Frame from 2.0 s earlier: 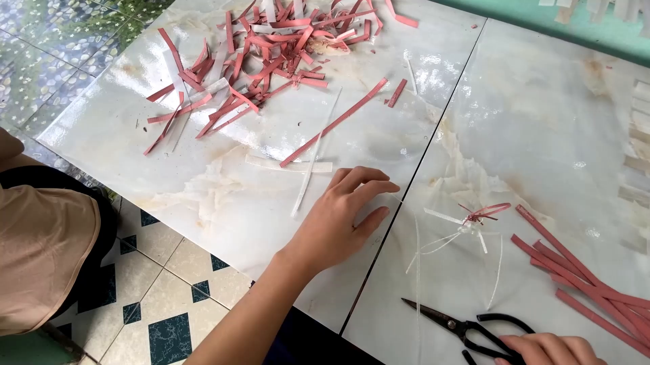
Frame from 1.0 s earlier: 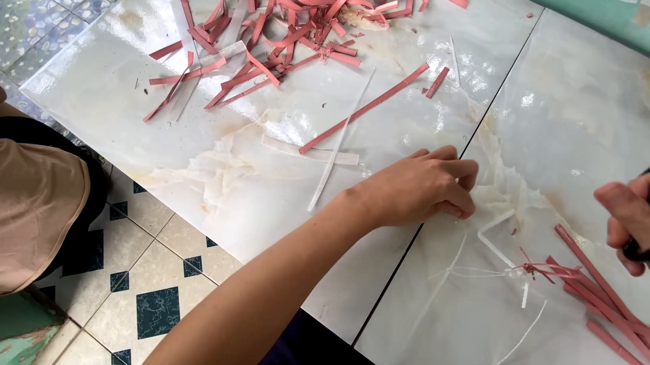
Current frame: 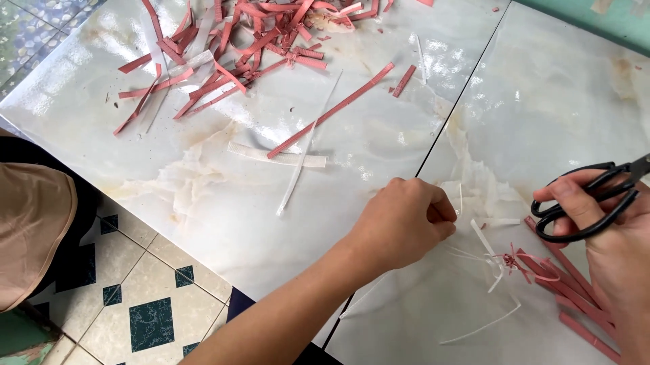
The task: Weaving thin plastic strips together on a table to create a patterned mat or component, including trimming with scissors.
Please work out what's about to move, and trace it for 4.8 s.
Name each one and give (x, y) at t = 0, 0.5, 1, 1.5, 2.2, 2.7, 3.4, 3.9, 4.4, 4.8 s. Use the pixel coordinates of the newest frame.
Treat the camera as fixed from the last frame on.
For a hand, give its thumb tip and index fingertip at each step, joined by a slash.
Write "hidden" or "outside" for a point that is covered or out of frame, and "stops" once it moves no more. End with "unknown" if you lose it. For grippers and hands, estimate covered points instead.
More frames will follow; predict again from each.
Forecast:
black scissors: (604, 193) (511, 182) (495, 169) (532, 200) (515, 190) (526, 195) (508, 209) (512, 211) (504, 209) (504, 209)
red and white woven strip piece: (504, 262) (440, 291) (434, 284) (439, 281) (436, 281) (440, 277) (445, 273) stops
left hand: (446, 227)/(447, 225) (438, 227)/(445, 233) (412, 232)/(429, 229) (415, 221)/(430, 230) (427, 219)/(440, 216) (432, 218)/(449, 218) (428, 220)/(448, 223) (428, 222)/(449, 229) (429, 217)/(444, 228) (430, 218)/(447, 220)
right hand: (558, 179)/(556, 191) (469, 213)/(485, 211) (458, 197)/(473, 197) (496, 203)/(484, 223) (482, 193)/(462, 221) (489, 196)/(477, 226) (476, 205)/(469, 242) (485, 208)/(470, 241) (481, 201)/(469, 235) (481, 203)/(468, 236)

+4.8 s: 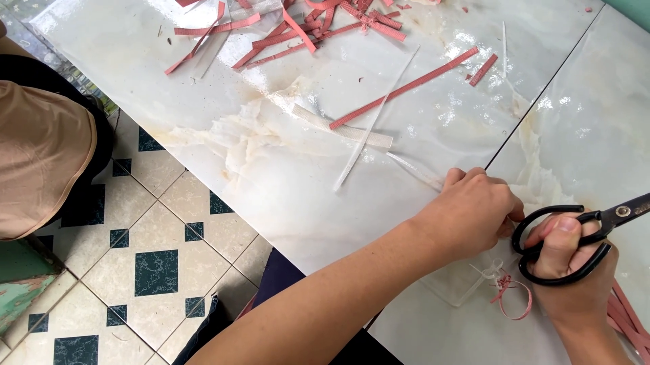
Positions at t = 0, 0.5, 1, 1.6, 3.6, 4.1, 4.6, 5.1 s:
black scissors: (589, 228) (586, 230) (591, 233) (606, 242) (570, 356) outside stops
red and white woven strip piece: (498, 278) (496, 278) (495, 280) (500, 286) (626, 219) outside outside outside
left hand: (494, 222)/(511, 227) (503, 224)/(514, 229) (504, 225)/(512, 235) (501, 231)/(520, 228) (543, 181)/(531, 193) outside outside outside
right hand: (564, 219)/(535, 248) (563, 221)/(533, 248) (564, 221)/(533, 248) (562, 227)/(530, 248) outside/(560, 360) outside outside outside

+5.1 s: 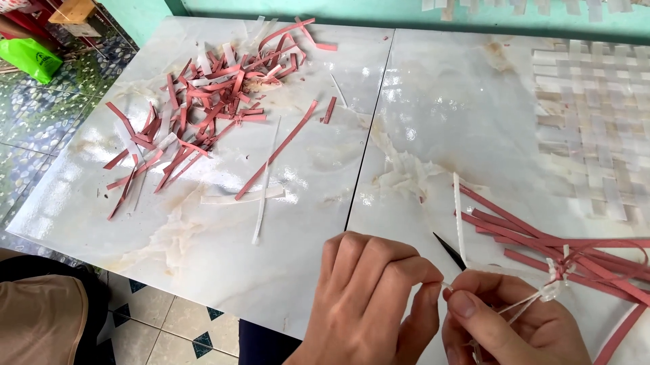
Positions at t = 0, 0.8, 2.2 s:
red and white woven strip piece: (556, 281) (558, 339) (533, 280)
left hand: (429, 270)/(431, 280) (431, 299)/(429, 314) (409, 276)/(411, 289)
right hand: (455, 294)/(450, 298) (444, 310)/(458, 326) (441, 289)/(438, 313)

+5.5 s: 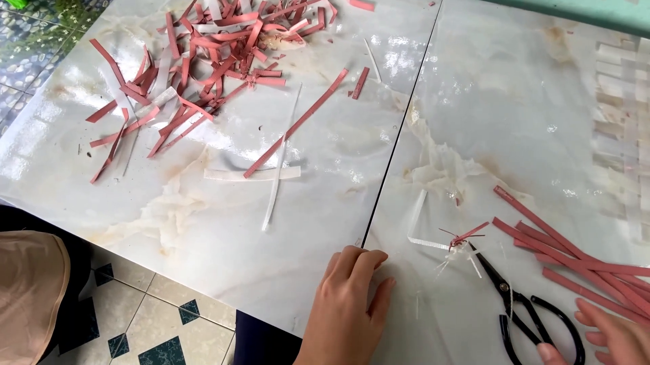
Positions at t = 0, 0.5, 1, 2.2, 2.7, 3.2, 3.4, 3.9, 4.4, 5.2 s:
black scissors: (511, 298) (477, 327) outside (254, 245) (249, 232) (251, 227) (277, 231) (228, 237) (267, 242) (276, 242)
red and white woven strip piece: (459, 248) (459, 248) (463, 232) (477, 222) (465, 216) (455, 212) (455, 211) (451, 209) (455, 211) (446, 208)
left hand: (385, 279)/(384, 262) (370, 287)/(372, 272) (385, 317)/(400, 287) (393, 275)/(397, 288) (389, 272)/(397, 285) (378, 283)/(391, 295) (377, 284)/(390, 292) (383, 285)/(394, 284) (393, 278)/(396, 289) (375, 300)/(390, 310)

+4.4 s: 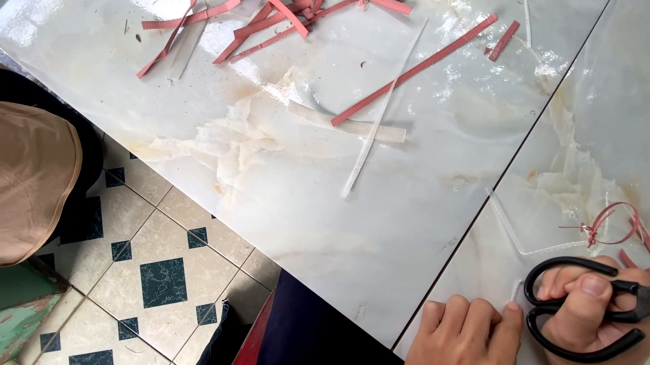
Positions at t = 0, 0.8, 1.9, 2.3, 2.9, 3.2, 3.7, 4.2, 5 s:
black scissors: (604, 302) (607, 295) (606, 292) (611, 288) (602, 283) (594, 279) (582, 270) (583, 267) outside
red and white woven strip piece: (590, 238) (579, 232) (581, 229) (569, 222) (559, 217) (551, 214) (554, 213) (563, 215) (572, 219)
left hand: (506, 300)/(506, 313) (474, 317)/(492, 335) (506, 300)/(498, 333) (505, 300)/(500, 322) (502, 300)/(495, 328) (486, 303)/(490, 332) (486, 314)/(492, 315) (479, 308)/(495, 292) (487, 317)/(499, 301)
right hand: (591, 266)/(578, 289) (598, 260)/(560, 286) (589, 256)/(552, 287) (581, 257)/(547, 288) (565, 254)/(540, 285) (560, 252)/(534, 280) (546, 252)/(522, 277) (540, 251)/(521, 280) outside/(609, 286)

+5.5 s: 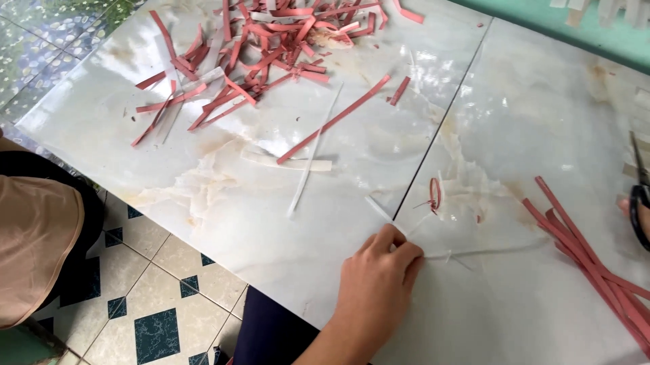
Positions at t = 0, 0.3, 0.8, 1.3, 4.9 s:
black scissors: (543, 216) (537, 191) (529, 155) (543, 160) (543, 160)
red and white woven strip piece: (434, 209) (446, 207) (460, 196) (547, 250) (546, 276)
left hand: (416, 255)/(415, 260) (410, 249)/(410, 254) (406, 240)/(415, 233) (439, 264)/(438, 237) (474, 288)/(476, 299)

